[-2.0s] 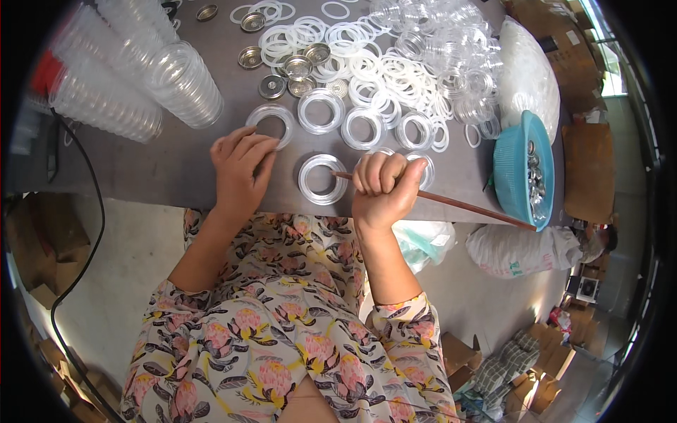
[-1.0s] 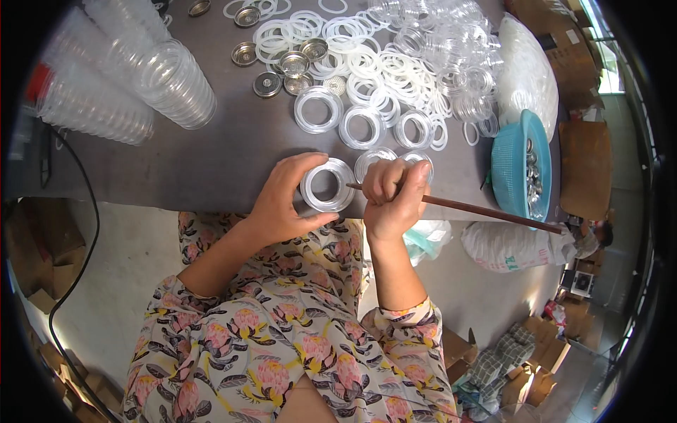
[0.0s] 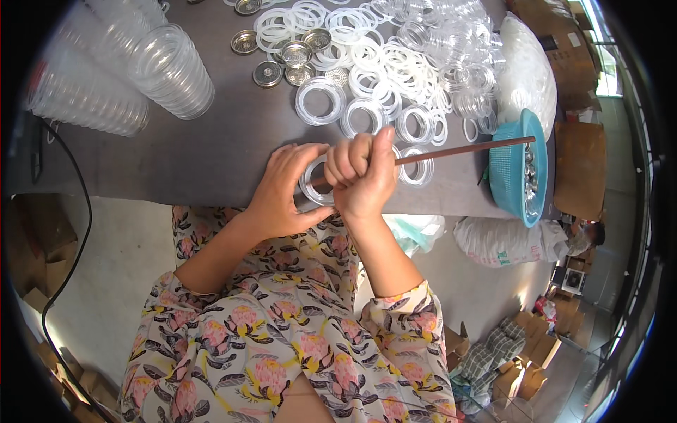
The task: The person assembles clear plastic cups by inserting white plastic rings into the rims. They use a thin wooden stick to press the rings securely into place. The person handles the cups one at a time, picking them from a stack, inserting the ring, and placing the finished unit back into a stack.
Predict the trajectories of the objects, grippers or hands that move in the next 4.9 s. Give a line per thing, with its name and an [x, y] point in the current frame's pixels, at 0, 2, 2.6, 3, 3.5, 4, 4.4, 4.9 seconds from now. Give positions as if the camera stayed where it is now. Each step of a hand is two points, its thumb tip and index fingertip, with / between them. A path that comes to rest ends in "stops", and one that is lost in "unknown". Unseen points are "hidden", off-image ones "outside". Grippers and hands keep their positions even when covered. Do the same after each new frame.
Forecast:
thin wooden stick: [423, 158] [460, 175] [454, 189] [458, 212] [479, 220] [456, 174] [461, 175] [481, 199]
stack of clear plastic rims: [323, 181] [326, 182] [332, 169] [329, 169] [329, 169] [332, 176] [331, 174] [338, 171]
clear plastic rim: [319, 102] [319, 102] [319, 102] [321, 101] [335, 168] [335, 174] [335, 172] [340, 170]
left hand: [329, 208]/[324, 148] [336, 211]/[333, 150] [336, 188]/[333, 131] [311, 129]/[320, 120] [306, 198]/[320, 190] [340, 206]/[342, 140] [341, 205]/[340, 140] [331, 154]/[341, 108]
right hand: [401, 126]/[367, 172] [422, 134]/[391, 180] [453, 152]/[404, 186] [458, 175]/[411, 206] [495, 190]/[444, 215] [422, 125]/[377, 169] [419, 139]/[391, 192] [487, 161]/[438, 188]

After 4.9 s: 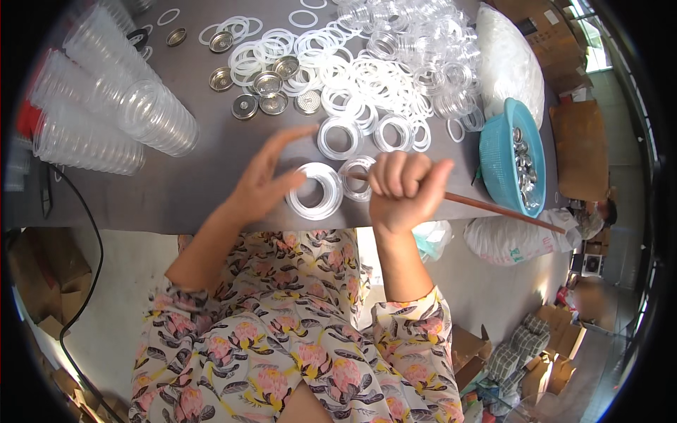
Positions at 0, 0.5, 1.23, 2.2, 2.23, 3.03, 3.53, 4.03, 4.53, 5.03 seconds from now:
thin wooden stick: [457, 199] [465, 223] [436, 166] [361, 195] [341, 188] [401, 177] [413, 180] [419, 180] [423, 182] [411, 174]
clear plastic rim: [338, 139] [330, 132] [312, 195] [318, 190] [317, 190] stops
white plastic ring: hidden hidden hidden hidden hidden [360, 113] [357, 111] [351, 161] [351, 168] [353, 166]
left hand: [305, 175]/[311, 130] [300, 153]/[310, 149] [324, 227]/[316, 157] [325, 224]/[316, 156] [324, 224]/[316, 156] [340, 128]/[353, 121] [343, 113]/[347, 106] [342, 145]/[338, 142] [344, 153]/[338, 150] [328, 182]/[362, 146]
right hand: [458, 159]/[411, 194] [476, 192]/[428, 221] [385, 131]/[351, 185] [363, 191]/[367, 189] [359, 197]/[363, 189] [368, 194]/[366, 178] [375, 191]/[364, 180] [379, 190]/[366, 180] [384, 189]/[370, 181] [380, 188]/[362, 190]

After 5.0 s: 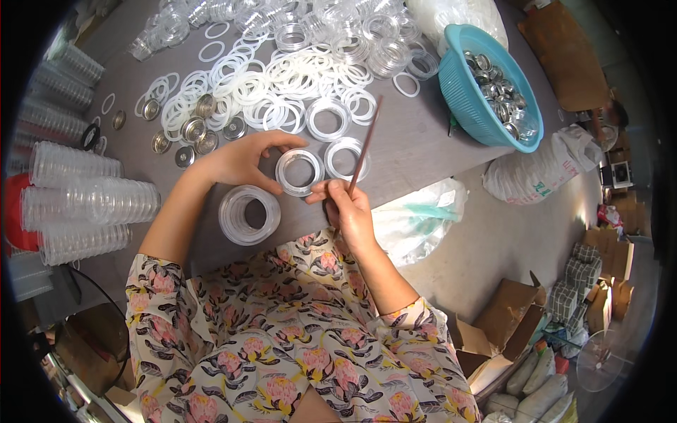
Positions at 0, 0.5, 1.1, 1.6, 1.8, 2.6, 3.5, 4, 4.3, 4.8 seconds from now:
thin wooden stick: [364, 153] [429, 183] [367, 183] [302, 134] [291, 136] [403, 183] [332, 153] [335, 151] [348, 146] [270, 120]
clear plastic rim: [299, 171] [242, 158] [244, 216] [247, 215] [244, 219] [249, 210] hidden hidden hidden hidden
clear plastic rim: [346, 160] [346, 160] [346, 160] [338, 159] [335, 158] [318, 156] [240, 211] stops
white plastic ring: [299, 170] [246, 155] [254, 211] [258, 211] [255, 215] [259, 204] hidden hidden hidden hidden
left hand: [278, 196]/[302, 146] [246, 197]/[250, 123] [277, 248]/[242, 178] [281, 242]/[242, 179] [280, 244]/[244, 178] [280, 238]/[243, 172] [283, 240]/[247, 168] unknown
right hand: [335, 180]/[318, 190] [389, 170]/[376, 216] [325, 148]/[313, 230] [245, 124]/[283, 201] [241, 128]/[265, 205] [344, 186]/[342, 170] [302, 116]/[311, 207] [311, 100]/[299, 189] [307, 96]/[307, 185] [226, 107]/[248, 193]

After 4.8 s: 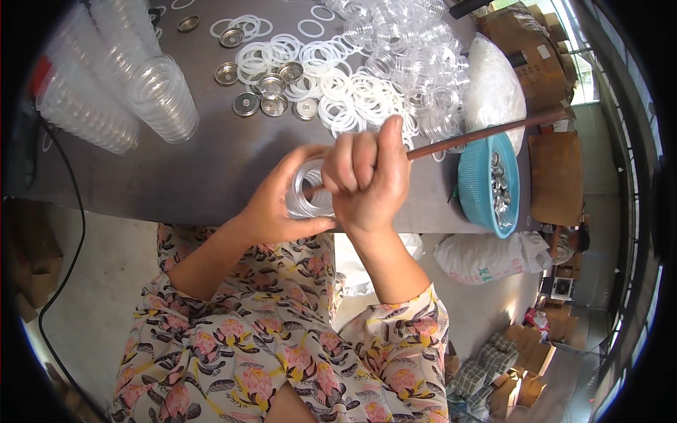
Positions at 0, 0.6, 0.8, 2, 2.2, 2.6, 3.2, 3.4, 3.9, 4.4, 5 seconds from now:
thin wooden stick: [436, 147] [427, 130] [444, 132] [461, 209] [456, 187] [453, 181] [471, 205] [473, 209] [463, 171] [445, 153] [447, 140]
right hand: [405, 112]/[373, 179] [401, 100]/[368, 165] [446, 102]/[406, 152] [499, 186]/[461, 228] [471, 154]/[440, 216] [455, 143]/[427, 212] [449, 140]/[396, 198] [468, 157]/[409, 203] [440, 137]/[398, 193] [430, 117]/[395, 186] [420, 100]/[387, 176]

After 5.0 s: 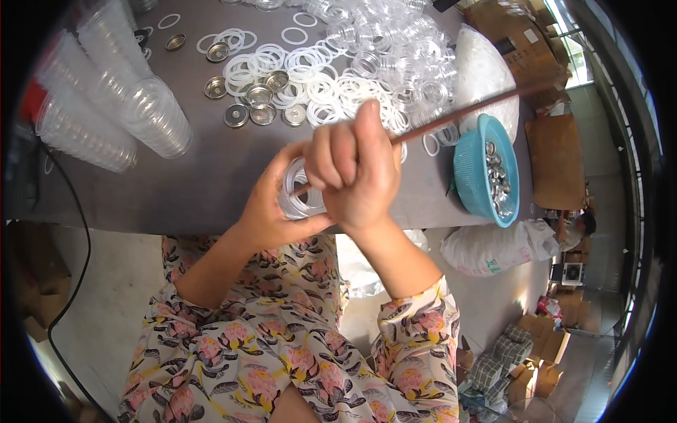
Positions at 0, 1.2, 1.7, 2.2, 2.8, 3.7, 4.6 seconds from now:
thin wooden stick: [423, 129] [429, 108] [336, 226] [380, 177] [268, 147] [130, 22] [212, 110]
stack of clear plastic rims: [307, 190] [280, 207] [320, 197] [228, 195] [198, 180] [130, 61] [154, 54]
clear plastic rim: [311, 188] [328, 183] [323, 177] hidden hidden hidden hidden
tall stack of clear plastic rims: [87, 134] [87, 134] [87, 134] [87, 134] [87, 134] [87, 134] [102, 132]
left hand: [329, 218]/[312, 148] [336, 218]/[323, 145] [322, 221]/[306, 155] [238, 218]/[201, 160] [240, 187]/[205, 132] [192, 128]/[135, 72] [139, 166]/[103, 156]
right hand: [391, 94]/[367, 172] [358, 84]/[353, 155] [333, 211]/[328, 197] [339, 166]/[339, 156] [275, 185]/[270, 177] [131, 124]/outside [197, 124]/[201, 115]

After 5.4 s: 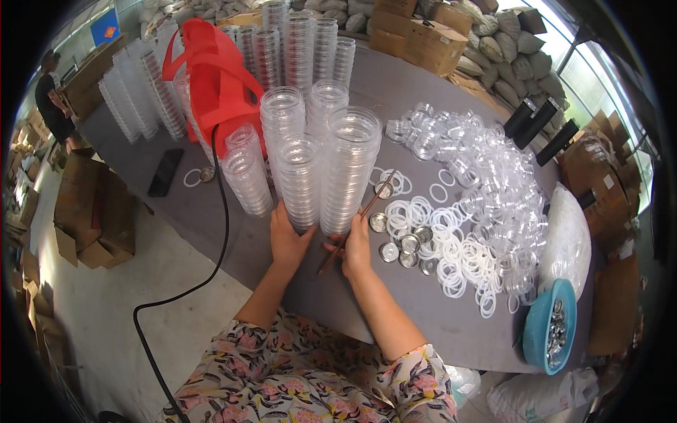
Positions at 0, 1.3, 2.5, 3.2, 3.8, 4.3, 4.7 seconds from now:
thin wooden stick: [358, 221] [503, 316] [498, 310] [499, 307] [496, 308] [481, 303] [485, 294]
stack of clear plastic rims: [351, 151] [338, 121] [338, 121] [338, 121] [338, 121] [338, 121] hidden
tall stack of clear plastic rims: [300, 184] [293, 150] stops
clear plastic rim: hidden hidden [496, 204] [482, 241] [445, 318] stops
clear plastic rim: hidden hidden hidden hidden hidden [471, 251] [404, 298]
left hand: [311, 227]/[283, 198] [373, 262]/[372, 223] [489, 213]/[498, 190] [474, 256]/[485, 232] [426, 330]/[461, 312] [465, 268]/[472, 260] [384, 316]/[402, 310]
right hand: [356, 213]/[352, 206] [510, 297]/[489, 292] [510, 291]/[517, 286] [508, 287]/[516, 282] [512, 288]/[521, 284] [493, 285]/[501, 267] [494, 274]/[496, 269]

